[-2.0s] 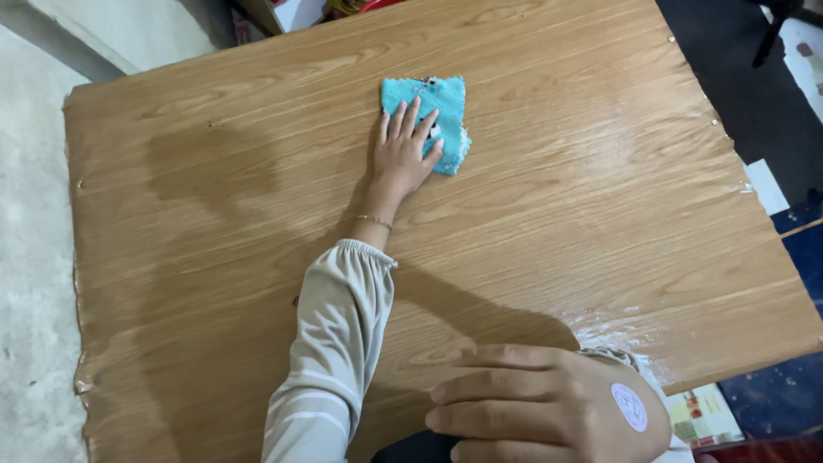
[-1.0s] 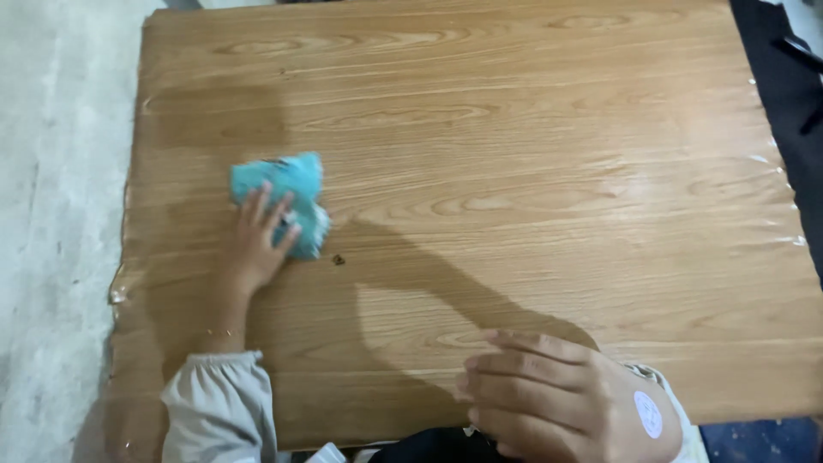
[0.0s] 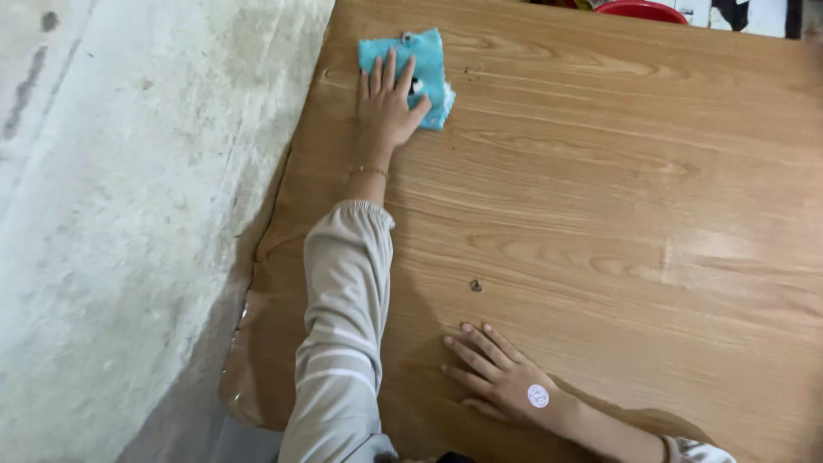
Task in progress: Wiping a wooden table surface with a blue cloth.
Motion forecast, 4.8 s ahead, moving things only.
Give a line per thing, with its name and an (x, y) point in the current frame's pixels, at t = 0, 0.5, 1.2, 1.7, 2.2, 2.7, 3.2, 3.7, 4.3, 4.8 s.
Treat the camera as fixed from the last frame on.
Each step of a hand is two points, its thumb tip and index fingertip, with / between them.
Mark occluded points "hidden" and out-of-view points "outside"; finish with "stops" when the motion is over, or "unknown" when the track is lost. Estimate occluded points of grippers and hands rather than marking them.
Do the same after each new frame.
blue cloth: (406, 78) (407, 38) (367, 315) (351, 258) (385, 53) (389, 41) (416, 158) (420, 288) (442, 103) (433, 45)
left hand: (428, 96)/(411, 56) (427, 57)/(413, 19) (379, 352)/(383, 343) (370, 288)/(383, 250) (416, 73)/(418, 36) (416, 61)/(417, 24) (429, 194)/(444, 156) (427, 324)/(450, 287) (461, 129)/(468, 85) (461, 59)/(456, 22)

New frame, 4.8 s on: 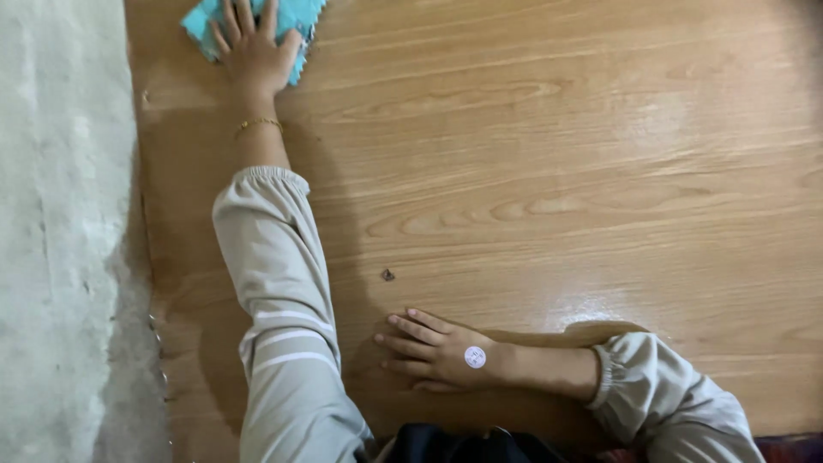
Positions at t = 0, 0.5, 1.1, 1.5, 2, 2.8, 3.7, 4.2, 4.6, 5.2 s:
blue cloth: (257, 26) (259, 73) (345, 303) (356, 252) (370, 51) (369, 66) (399, 218) (414, 89) (414, 37) (411, 150)
left hand: (295, 32)/outside (300, 81)/(276, 38) (365, 338)/(371, 296) (385, 288)/(388, 243) (412, 66)/(400, 21) (411, 85)/(392, 40) (435, 243)/(429, 197) (453, 115)/(444, 66) (455, 51)/(440, 7) (453, 191)/(441, 140)
right hand: (415, 389)/(383, 361) (420, 397)/(385, 370) (436, 408)/(397, 404) (455, 394)/(422, 393) (448, 386)/(416, 374) (445, 387)/(421, 363) (450, 381)/(430, 360) (450, 382)/(425, 366) (450, 398)/(428, 367) (452, 381)/(432, 367)

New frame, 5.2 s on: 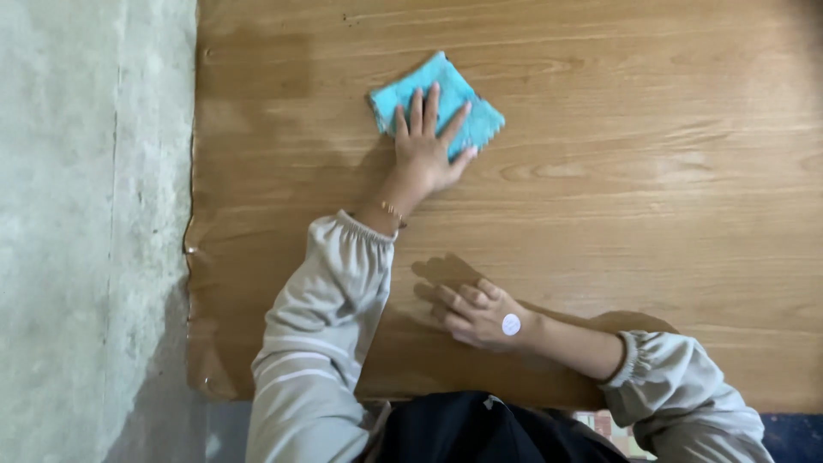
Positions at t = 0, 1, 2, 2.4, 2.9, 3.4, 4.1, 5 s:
blue cloth: (436, 111) (494, 181) (493, 18) (490, 126) (525, 318) (690, 270) (481, 314) (671, 183)
left hand: (471, 152)/(464, 103) (504, 239)/(531, 199) (526, 51)/(527, 6) (516, 165)/(522, 120) (539, 359)/(544, 316) (479, 260)/(490, 257) (471, 246)/(481, 225) (486, 258)/(501, 220)
right hand: (453, 328)/(435, 311) (629, 197)/(655, 163) (623, 205)/(640, 183) (625, 208)/(643, 178) (559, 261)/(562, 250) (629, 261)/(669, 230) (444, 349)/(427, 300) (624, 165)/(666, 128)

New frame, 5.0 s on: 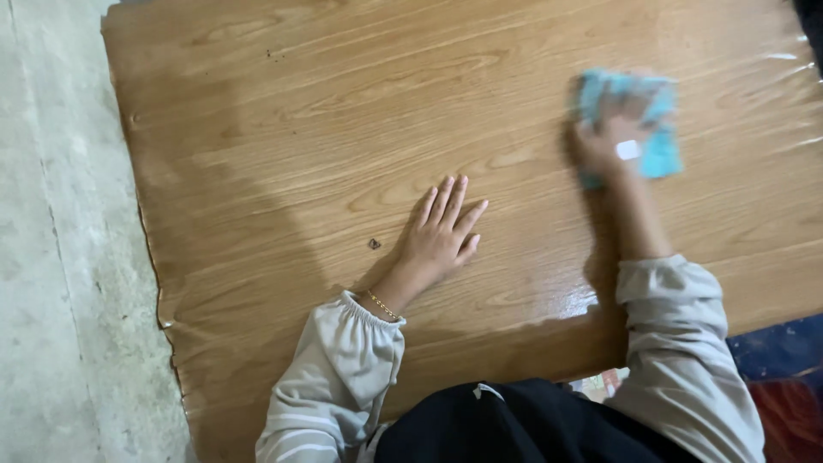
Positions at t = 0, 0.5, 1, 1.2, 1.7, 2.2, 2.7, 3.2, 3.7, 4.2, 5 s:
blue cloth: (628, 126) (588, 116) (549, 114) (454, 137) (576, 66) (480, 106) (701, 86) (616, 104) (597, 94) (670, 81) (753, 46)
right hand: (581, 119)/(610, 76) (550, 117)/(553, 74) (508, 113)/(531, 69) (416, 164)/(412, 115) (533, 53)/(566, 11) (443, 138)/(439, 75) (665, 80)/(706, 47) (598, 98)/(612, 72) (574, 95)/(581, 61) (642, 71)/(663, 54) (713, 22)/(763, 5)

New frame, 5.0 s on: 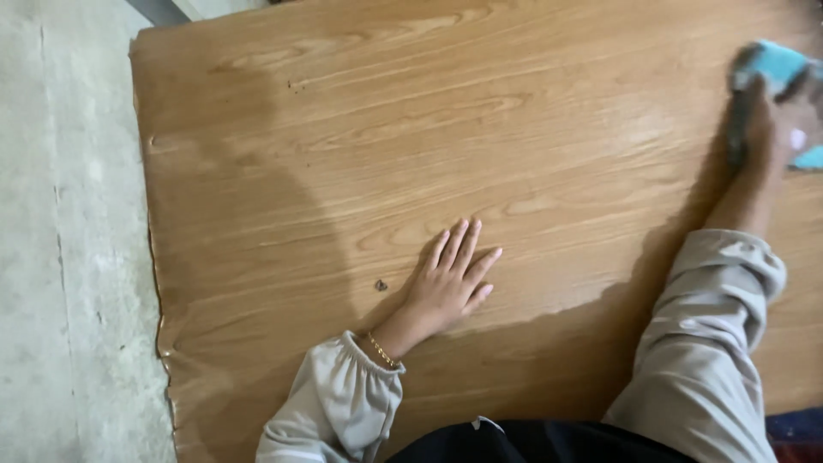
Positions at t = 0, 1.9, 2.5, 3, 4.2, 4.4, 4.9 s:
blue cloth: (781, 105) (610, 18) (505, 25) (749, 71) (735, 147) (580, 237) (516, 319)
left hand: (492, 290)/(497, 246) (495, 278)/(501, 231) (495, 275)/(500, 234) (492, 277)/(497, 234) (494, 285)/(499, 235) (490, 278)/(492, 228) (484, 274)/(496, 244)
right hand: (739, 80)/(793, 65) (528, 25)/(522, 21) (482, 52)/(486, 15) (707, 78)/(732, 45) (711, 151)/(718, 141) (572, 263)/(567, 256) (511, 344)/(473, 314)

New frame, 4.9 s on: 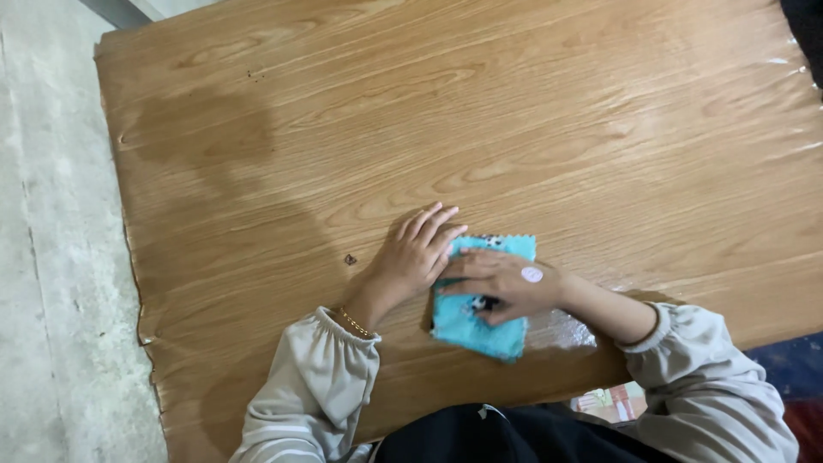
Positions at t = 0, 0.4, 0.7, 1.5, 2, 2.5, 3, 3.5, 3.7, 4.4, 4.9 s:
blue cloth: (485, 295) (633, 144) (742, 128) (584, 170) (782, 133) (500, 280) (670, 128) (641, 144) (501, 254) (751, 129) (482, 298)
left hand: (453, 253)/(462, 222) (456, 253)/(467, 221) (456, 252)/(466, 221) (459, 252)/(465, 224) (460, 254)/(466, 226) (455, 260)/(453, 206) (462, 257)/(465, 214) (461, 255)/(463, 212) (451, 257)/(455, 205) (464, 253)/(467, 211) (436, 229)/(440, 190)
right hand: (482, 320)/(441, 293) (626, 158)/(635, 105) (720, 123)/(758, 90) (550, 183)/(557, 130) (779, 109)/(799, 83) (475, 319)/(451, 256) (639, 132)/(663, 80) (600, 166)/(613, 116) (488, 299)/(465, 224) (700, 117)/(793, 82) (466, 321)/(435, 285)

